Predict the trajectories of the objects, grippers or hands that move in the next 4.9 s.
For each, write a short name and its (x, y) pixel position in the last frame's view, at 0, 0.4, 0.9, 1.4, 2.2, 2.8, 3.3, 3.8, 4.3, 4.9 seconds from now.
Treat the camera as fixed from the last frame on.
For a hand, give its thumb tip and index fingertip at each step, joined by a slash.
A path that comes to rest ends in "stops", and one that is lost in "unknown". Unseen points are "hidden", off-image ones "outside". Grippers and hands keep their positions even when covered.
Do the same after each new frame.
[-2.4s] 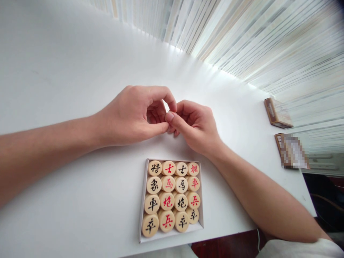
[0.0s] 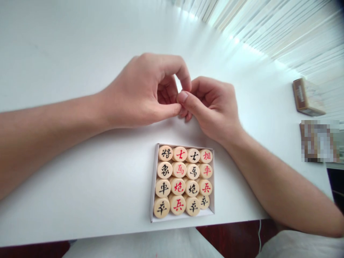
right hand: (174, 92)/(182, 105) (170, 95)/(181, 106) (171, 97)/(180, 105) (171, 96)/(181, 106) (170, 93)/(183, 105) (172, 97)/(187, 109) (178, 92)/(188, 115) (174, 94)/(186, 107) (169, 97)/(183, 106) (171, 95)/(184, 108)

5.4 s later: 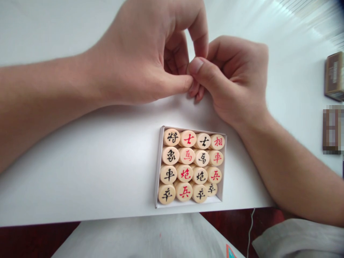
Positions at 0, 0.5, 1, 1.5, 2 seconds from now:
right hand: (180, 60)/(198, 80) (190, 58)/(196, 86) (178, 61)/(199, 81) (177, 60)/(193, 81) (176, 60)/(193, 80)

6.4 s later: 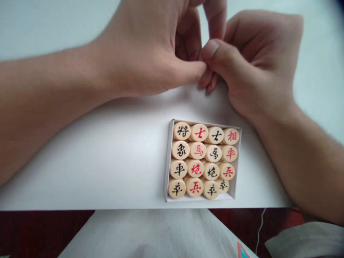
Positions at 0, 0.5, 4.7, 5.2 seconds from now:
left hand: (211, 64)/(212, 42) (203, 68)/(214, 53) unknown
right hand: (198, 45)/(210, 72) (190, 45)/(208, 71) (205, 47)/(208, 75) unknown

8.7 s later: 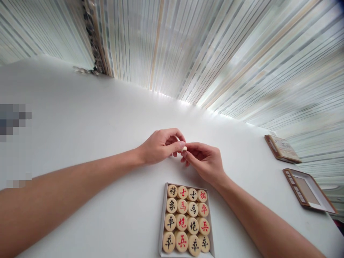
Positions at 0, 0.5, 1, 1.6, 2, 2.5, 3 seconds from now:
round wooden Chinese chess piece with red character: (184, 149) (185, 143) (189, 149) (220, 241) (211, 247) stops
left hand: (186, 145)/(184, 146) (186, 146)/(184, 142) (194, 155)/(188, 143) (205, 165)/(199, 162) (186, 165)/(183, 164) (187, 156)/(182, 155) (170, 140)/(167, 139)
right hand: (181, 153)/(180, 148) (184, 147)/(184, 142) (185, 158)/(186, 149) (226, 251)/(223, 245) (216, 257)/(210, 247) (250, 230)/(246, 219) (292, 191)/(297, 186)

